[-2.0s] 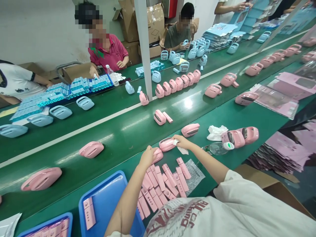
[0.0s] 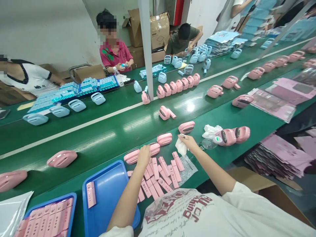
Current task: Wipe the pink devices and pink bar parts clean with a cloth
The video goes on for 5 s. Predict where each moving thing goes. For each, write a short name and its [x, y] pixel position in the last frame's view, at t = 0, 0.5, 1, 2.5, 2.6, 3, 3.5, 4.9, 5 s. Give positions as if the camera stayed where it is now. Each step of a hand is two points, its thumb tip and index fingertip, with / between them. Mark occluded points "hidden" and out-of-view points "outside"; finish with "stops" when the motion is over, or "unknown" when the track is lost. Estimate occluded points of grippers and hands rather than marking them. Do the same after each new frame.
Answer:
white cloth: [181, 145] [156, 157] [157, 220] [174, 211] [169, 167] [163, 159] [139, 181] [150, 174] [162, 162]
pink device with handle: [153, 149] [154, 177] [141, 184] outside [146, 191] [147, 185] hidden [142, 170] [143, 171]
left hand: [149, 151]/[151, 148] [146, 165]/[146, 165] [140, 184]/[138, 185] outside/[146, 227] [159, 210]/[132, 180] [157, 204]/[138, 174] unknown
right hand: [178, 137]/[177, 138] [168, 165]/[153, 155] [183, 236]/[146, 209] outside/[155, 194] [162, 221]/[149, 162] [172, 173]/[151, 155] [155, 197]/[138, 185] [155, 188]/[144, 173] [162, 179]/[148, 162]

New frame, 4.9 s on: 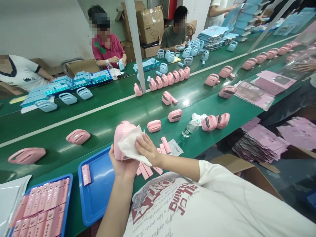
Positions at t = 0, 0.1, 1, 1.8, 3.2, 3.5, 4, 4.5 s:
white cloth: [133, 146] [143, 136] [135, 132] [138, 147] [175, 152] [161, 138] [133, 126] [138, 148]
pink device with handle: [124, 140] [126, 141] hidden [126, 134] [111, 118] [119, 118] stops
pink device with handle: [78, 137] [78, 137] [78, 137] [78, 137] [78, 137] [80, 105] [80, 119] [124, 137]
pink bar part: [166, 145] [166, 145] [166, 145] [166, 145] [167, 143] [148, 130] [130, 116] [130, 116]
right hand: [136, 156]/[128, 147] [141, 147]/[132, 138] [140, 142]/[129, 137] [136, 156]/[129, 143] [171, 147]/[169, 147] [153, 134]/[152, 133] [131, 121]/[131, 123] [130, 131]/[121, 140]

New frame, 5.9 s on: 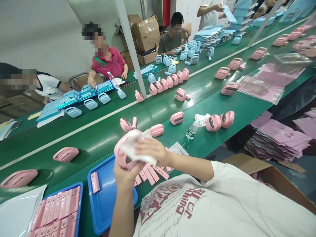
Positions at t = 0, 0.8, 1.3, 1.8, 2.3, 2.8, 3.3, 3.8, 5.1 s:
white cloth: [137, 149] [153, 150] [156, 159] [138, 153] [144, 138] [143, 134] [139, 145] [145, 144] [138, 153]
pink device with handle: [127, 151] [138, 156] [141, 158] [139, 169] [135, 155] [136, 154] [127, 157] [129, 161] [133, 160]
left hand: [141, 160]/[125, 149] [147, 162]/[132, 152] [148, 168]/[138, 161] [144, 171]/[135, 169] [123, 157]/[128, 151] [119, 155]/[130, 145] [122, 157]/[130, 145] [130, 157]/[135, 157] [126, 149]/[131, 147]
right hand: [147, 154]/[138, 149] [147, 165]/[149, 159] [149, 166]/[157, 166] [152, 167]/[142, 163] [151, 137]/[139, 135] [148, 131]/[133, 132] [137, 169]/[128, 154] [143, 155]/[133, 151] [140, 162]/[131, 159]

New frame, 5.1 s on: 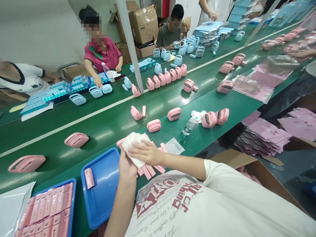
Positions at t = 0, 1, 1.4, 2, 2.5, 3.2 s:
white cloth: [135, 147] [162, 156] [169, 158] [163, 143] [129, 131] hidden
pink device with handle: [129, 155] hidden hidden [105, 126] stops
pink device with handle: [77, 140] [77, 140] [77, 140] [85, 138] [88, 156] [135, 151]
pink bar part: [164, 148] [164, 148] [164, 151] [147, 134] [118, 125] [122, 120]
right hand: [136, 157]/[128, 154] [164, 155]/[165, 151] [168, 159]/[166, 151] [153, 139]/[149, 135] [121, 127]/[123, 128] [138, 137]/[133, 145]

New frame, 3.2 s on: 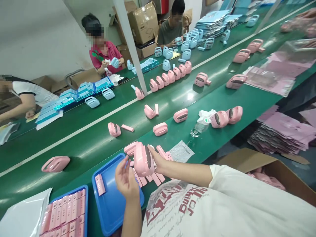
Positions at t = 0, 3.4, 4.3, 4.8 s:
white cloth: hidden hidden [205, 114] [151, 174]
pink device with handle: [143, 160] [147, 185] [139, 174] [142, 174]
left hand: [136, 166]/[128, 159] [140, 191]/[140, 177] [152, 183]/[129, 170] unknown

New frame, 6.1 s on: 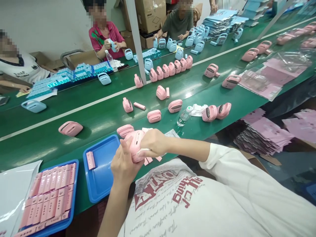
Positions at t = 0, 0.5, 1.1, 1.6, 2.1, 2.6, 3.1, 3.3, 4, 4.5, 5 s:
white cloth: [145, 150] [151, 118] [141, 128] [134, 141] [136, 146] [147, 125] [142, 117] [136, 130] [156, 116] [147, 117] [130, 146]
pink device with handle: [135, 145] [138, 151] [130, 143] [133, 135] [136, 128] [133, 134] [139, 137] [134, 141] [140, 138] [140, 139] [134, 129]
left hand: [142, 151]/[123, 141] [145, 161]/[117, 146] [139, 149]/[122, 141] unknown
right hand: [136, 158]/[148, 152] [163, 101]/[154, 111] [144, 141]/[135, 128] [144, 152]/[130, 145] [140, 158]/[130, 155] [146, 136]/[139, 124] [145, 121]/[138, 125] [136, 146]/[130, 143] [164, 110]/[156, 121] [146, 109]/[144, 119] [137, 152]/[126, 150]

